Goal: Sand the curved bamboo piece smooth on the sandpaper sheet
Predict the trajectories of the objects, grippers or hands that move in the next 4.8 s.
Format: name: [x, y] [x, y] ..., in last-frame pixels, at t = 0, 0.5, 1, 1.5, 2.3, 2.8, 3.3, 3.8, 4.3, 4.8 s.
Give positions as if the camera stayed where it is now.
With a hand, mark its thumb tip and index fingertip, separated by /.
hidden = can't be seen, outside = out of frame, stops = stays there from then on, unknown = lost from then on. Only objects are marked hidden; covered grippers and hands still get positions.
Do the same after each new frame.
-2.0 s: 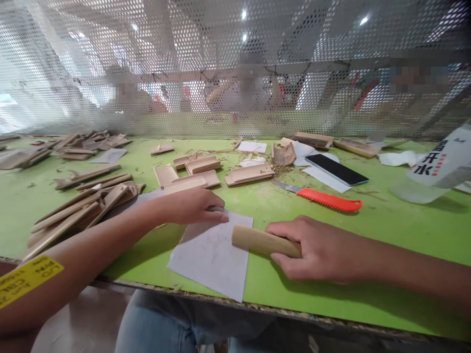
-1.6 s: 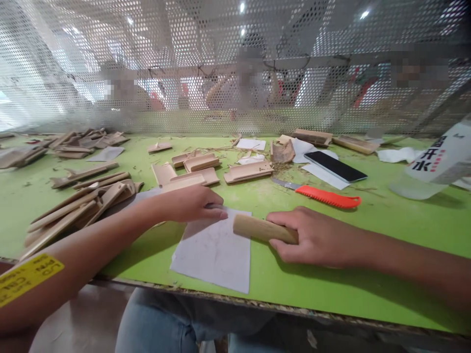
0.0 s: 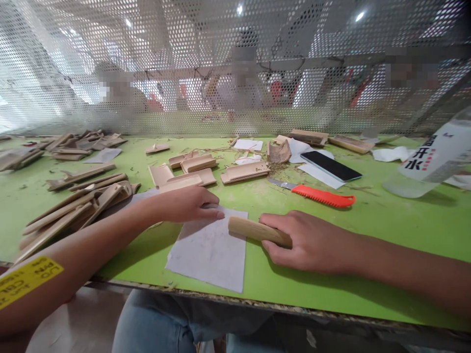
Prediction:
curved bamboo piece: [261, 232] [260, 233] [261, 232] [261, 232] [259, 242] [258, 226] [258, 242] [255, 249] [258, 234] [258, 238]
right hand: [268, 247]/[280, 244] [268, 247]/[279, 245] [268, 247]/[278, 245] [266, 246]/[276, 245] [267, 246]/[279, 247] [268, 247]/[278, 250] [269, 254]/[281, 257] [263, 251]/[259, 248] [266, 251]/[281, 250] [265, 247]/[278, 247]

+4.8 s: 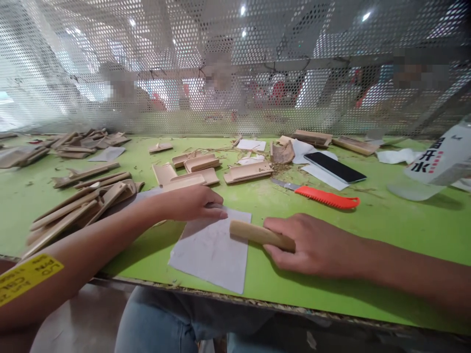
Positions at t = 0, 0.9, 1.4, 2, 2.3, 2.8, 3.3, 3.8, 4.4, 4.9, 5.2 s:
curved bamboo piece: [263, 236] [264, 235] [264, 233] [265, 233] [265, 233] [265, 233] [266, 233] [267, 233] [264, 238] [264, 236] [265, 225]

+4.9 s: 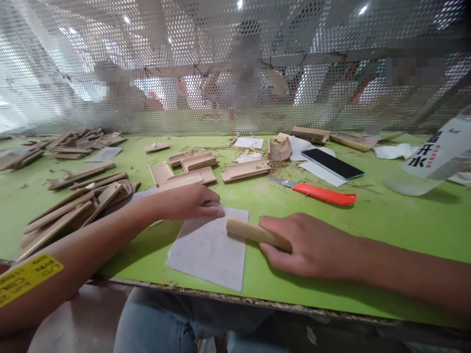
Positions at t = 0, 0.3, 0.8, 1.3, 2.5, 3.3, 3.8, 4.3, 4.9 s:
curved bamboo piece: [259, 235] [260, 223] [258, 237] [260, 225] [261, 227] [261, 226] stops

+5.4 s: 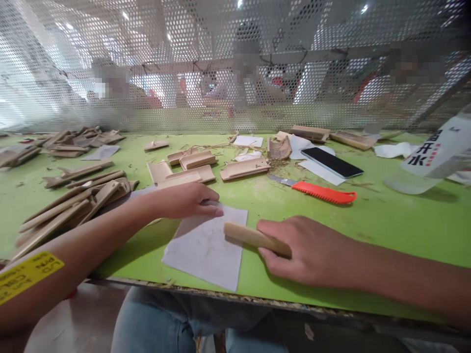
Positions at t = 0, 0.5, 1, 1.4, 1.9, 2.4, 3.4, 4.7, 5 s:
curved bamboo piece: [258, 239] [260, 226] [260, 237] [259, 221] [256, 246] [257, 234] [259, 227] stops
right hand: [266, 243]/[278, 243] [268, 242]/[280, 243] [270, 251]/[281, 253] [268, 243]/[279, 245] [269, 251]/[278, 255] [265, 251]/[279, 250] [268, 241]/[280, 240] stops

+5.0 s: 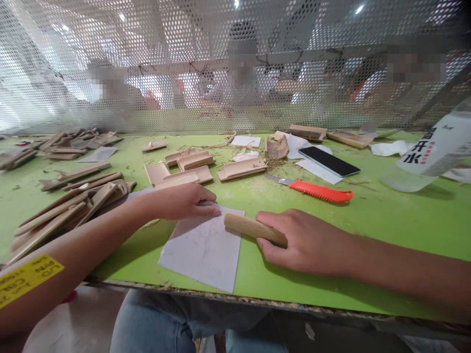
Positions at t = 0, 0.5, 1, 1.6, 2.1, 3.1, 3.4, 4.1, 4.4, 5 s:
curved bamboo piece: [256, 229] [255, 237] [256, 221] [263, 202] [254, 228] [259, 223] [258, 221] [256, 222] [255, 234] [253, 232]
right hand: [264, 244]/[276, 243] [265, 246]/[275, 246] [266, 243]/[277, 243] [259, 208]/[265, 215] [263, 245]/[258, 245] [262, 228]/[249, 229] [253, 223]/[247, 224] [252, 236]/[237, 217] [250, 236]/[239, 217] [251, 239]/[235, 218]

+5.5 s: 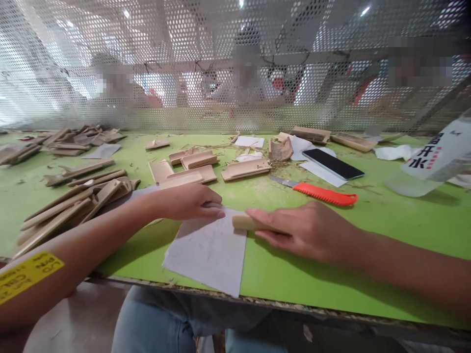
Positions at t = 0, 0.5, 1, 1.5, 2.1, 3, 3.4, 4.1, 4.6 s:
curved bamboo piece: [263, 224] [263, 231] [263, 237] [262, 236] [261, 242] [261, 234] [264, 224] stops
right hand: [262, 237]/[246, 218] [265, 241]/[246, 223] [265, 243]/[245, 226] [263, 243]/[245, 226] [258, 247]/[248, 243] [259, 237]/[255, 233] [260, 229]/[259, 226] [259, 231]/[258, 226] [260, 233]/[259, 228]

